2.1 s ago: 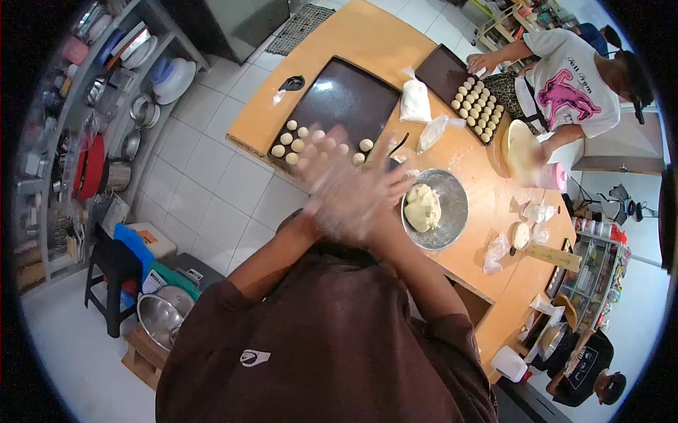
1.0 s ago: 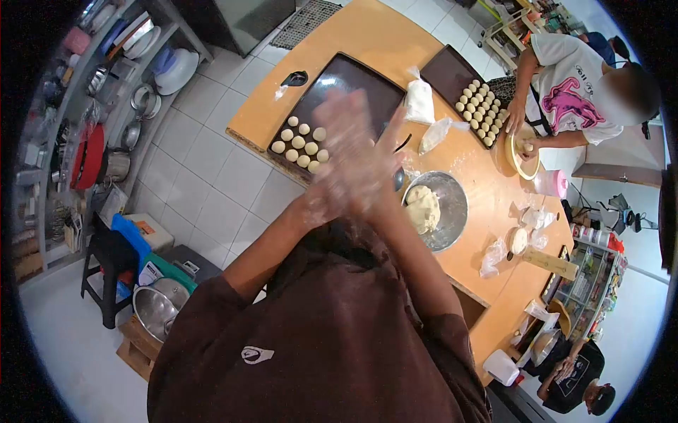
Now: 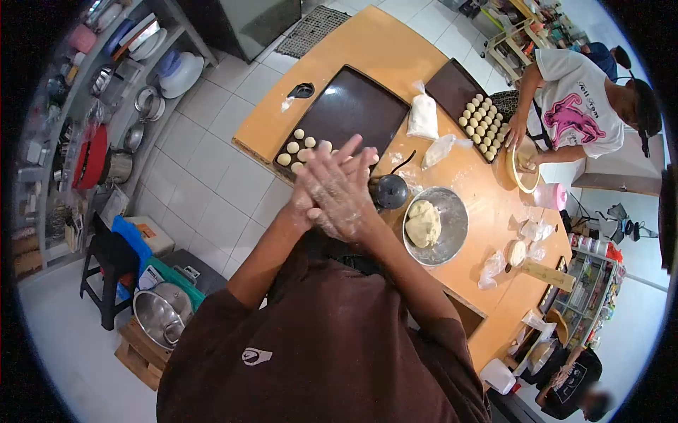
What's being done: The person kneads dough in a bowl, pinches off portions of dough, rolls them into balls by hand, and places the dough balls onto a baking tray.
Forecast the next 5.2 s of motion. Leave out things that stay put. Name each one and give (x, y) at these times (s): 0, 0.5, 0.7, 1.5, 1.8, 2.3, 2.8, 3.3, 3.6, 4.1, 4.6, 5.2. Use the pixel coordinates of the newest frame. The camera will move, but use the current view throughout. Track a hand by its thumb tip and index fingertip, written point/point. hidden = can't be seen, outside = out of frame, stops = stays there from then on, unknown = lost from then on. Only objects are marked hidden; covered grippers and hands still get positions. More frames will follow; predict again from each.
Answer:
round dough ball: (343, 188) (338, 181) (345, 180) (354, 172) (357, 163) (353, 147) stops
left hand: (321, 147)/(364, 146) (331, 158)/(348, 167) (337, 159)/(357, 166) (340, 168)/(355, 164) (329, 157)/(350, 158) (227, 172)/(248, 169) (228, 192)/(246, 192) (247, 179)/(264, 179) (384, 190)/(390, 199) (442, 220)/(444, 231) (498, 230)/(498, 220) (471, 250)/(476, 241)
right hand: (314, 200)/(310, 159) (350, 193)/(352, 162) (350, 195)/(351, 171) (354, 186)/(363, 163) (360, 171)/(365, 154) (356, 147)/(350, 140) (356, 154)/(349, 145) (452, 177)/(458, 166) (449, 258)/(459, 250) (468, 234)/(467, 222) (500, 256)/(520, 220) (453, 301)/(454, 258)

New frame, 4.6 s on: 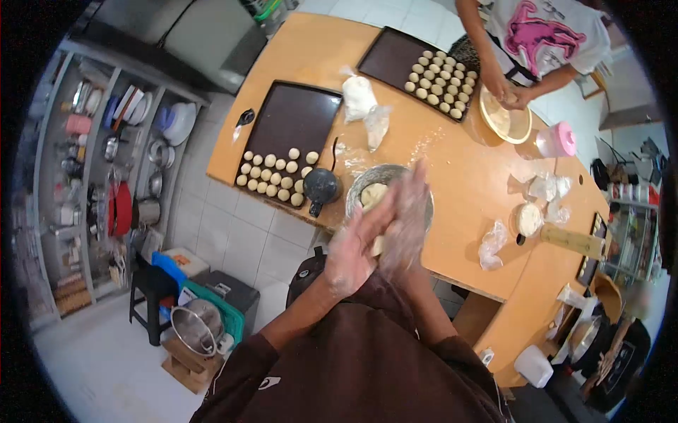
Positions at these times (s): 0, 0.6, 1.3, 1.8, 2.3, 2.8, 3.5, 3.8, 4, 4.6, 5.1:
round dough ball: (377, 246) hidden hidden hidden hidden (243, 186) (268, 161) (277, 152) (283, 152) stops
left hand: (366, 203)/(394, 188) (361, 232)/(388, 219) (276, 202)/(314, 187) (233, 176)/(269, 161) (206, 172)/(243, 160) (224, 165)/(237, 170) (225, 179)/(239, 184) (199, 185)/(213, 187) (191, 198)/(206, 197) (191, 191)/(205, 190) (244, 186)/(251, 189)
right hand: (371, 236)/(402, 181) (331, 293)/(327, 244) (276, 219)/(281, 176) (220, 233)/(210, 193) (189, 198)/(191, 157) (198, 178)/(204, 138) (235, 191)/(229, 179) (262, 150)/(261, 144) (270, 152)/(272, 148) (271, 147)/(271, 138) (381, 229)/(396, 217)

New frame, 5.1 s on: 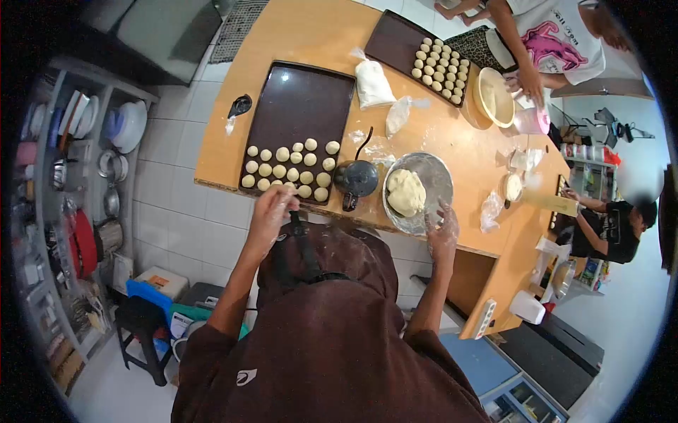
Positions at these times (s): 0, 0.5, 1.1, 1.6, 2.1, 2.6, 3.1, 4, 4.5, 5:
large lump of dough: (406, 192) (406, 192) (406, 192) (406, 192) (406, 192) (406, 192) (407, 188) (389, 183) stops
left hand: (286, 191)/(293, 194) (302, 149)/(294, 142) (304, 148)/(304, 137) (310, 149)/(313, 137) (318, 149)/(318, 143) (336, 157)/(333, 145) (411, 226)/(401, 217) (395, 215)/(392, 206) stops
right hand: (429, 215)/(440, 202) (424, 223)/(432, 210) (423, 225)/(430, 215) (421, 223)/(429, 213) (422, 221)/(428, 213) (432, 225)/(437, 215) (417, 201)/(421, 206) (411, 179)/(403, 179) (419, 176)/(406, 184) (420, 176)/(409, 187)

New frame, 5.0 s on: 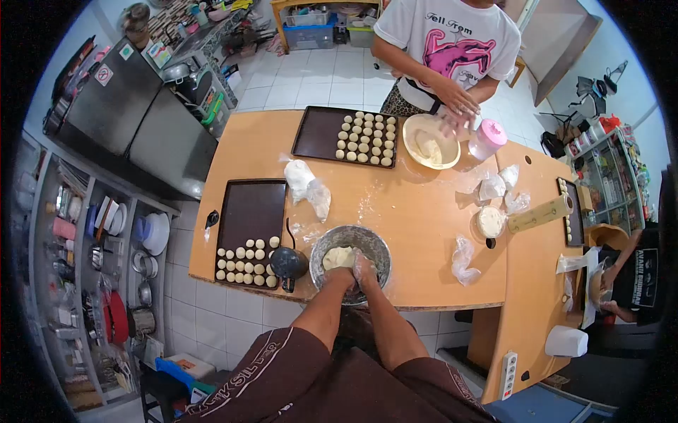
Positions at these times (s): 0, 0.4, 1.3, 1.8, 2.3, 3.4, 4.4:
right hand: (356, 248)/(358, 262) (356, 249)/(360, 264) (355, 248)/(360, 263) (355, 249)/(358, 263) (352, 251)/(358, 261) (348, 256)/(357, 262) (350, 265)/(361, 252)

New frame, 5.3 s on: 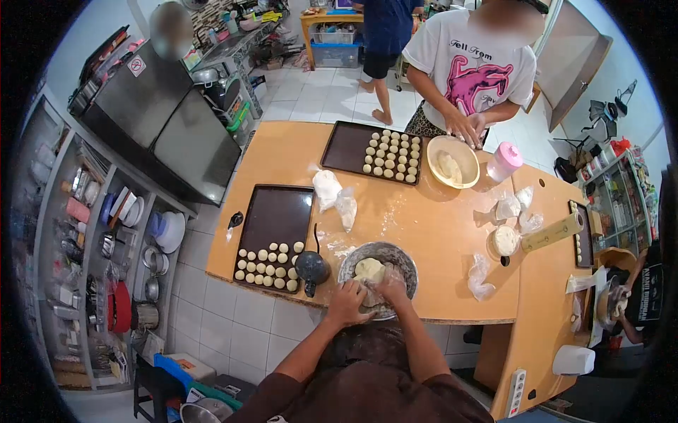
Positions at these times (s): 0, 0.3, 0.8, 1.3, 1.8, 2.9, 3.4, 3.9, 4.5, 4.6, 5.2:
left hand: (375, 310)/(364, 293) (375, 313)/(361, 294) (366, 318)/(367, 292) (357, 315)/(368, 296) (359, 316)/(369, 295) (357, 317)/(367, 294) (356, 318)/(366, 294) (369, 317)/(366, 287) (364, 319)/(359, 284) (363, 320)/(359, 284) (369, 299)/(382, 272)
right hand: (365, 283)/(386, 264) (362, 281)/(380, 263) (369, 280)/(385, 269) (377, 304)/(383, 268) (376, 303)/(382, 269) (372, 301)/(381, 269) (373, 302)/(380, 268) (375, 293)/(376, 270) (372, 295)/(376, 274) (368, 296)/(374, 274) (374, 294)/(379, 281)

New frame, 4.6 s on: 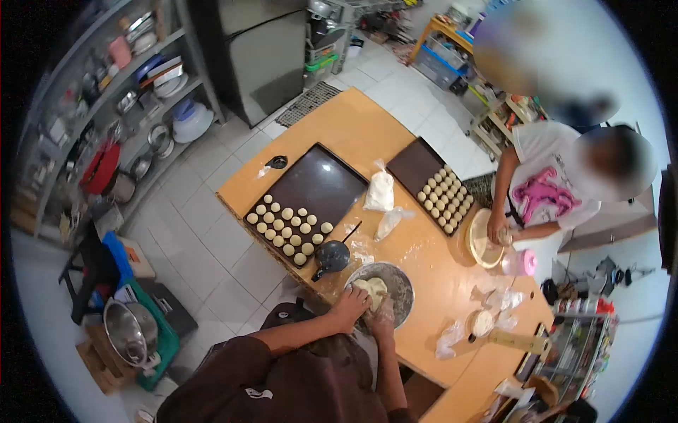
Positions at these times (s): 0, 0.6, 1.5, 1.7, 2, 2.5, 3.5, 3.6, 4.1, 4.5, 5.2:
small piece of dough: hidden hidden hidden hidden (372, 329) (400, 309) (382, 322) (386, 315) (377, 319) stops
left hand: (350, 328)/(366, 296) (362, 311)/(387, 294) (367, 302)/(387, 288) (366, 299)/(386, 288) (371, 304)/(388, 285) (402, 302)/(411, 298) (387, 309)/(380, 312) (385, 309)/(379, 311) (379, 312)/(380, 315) (377, 315)/(376, 312) (376, 312)/(375, 312)
right hand: (365, 309)/(381, 293) (369, 309)/(380, 301) (375, 308)/(379, 302) (374, 313)/(378, 306) (376, 326)/(373, 325) (402, 318)/(404, 311) (381, 327)/(389, 316) (384, 324)/(392, 313) (381, 322)/(388, 310) (379, 323)/(386, 314) (383, 326)/(382, 322)

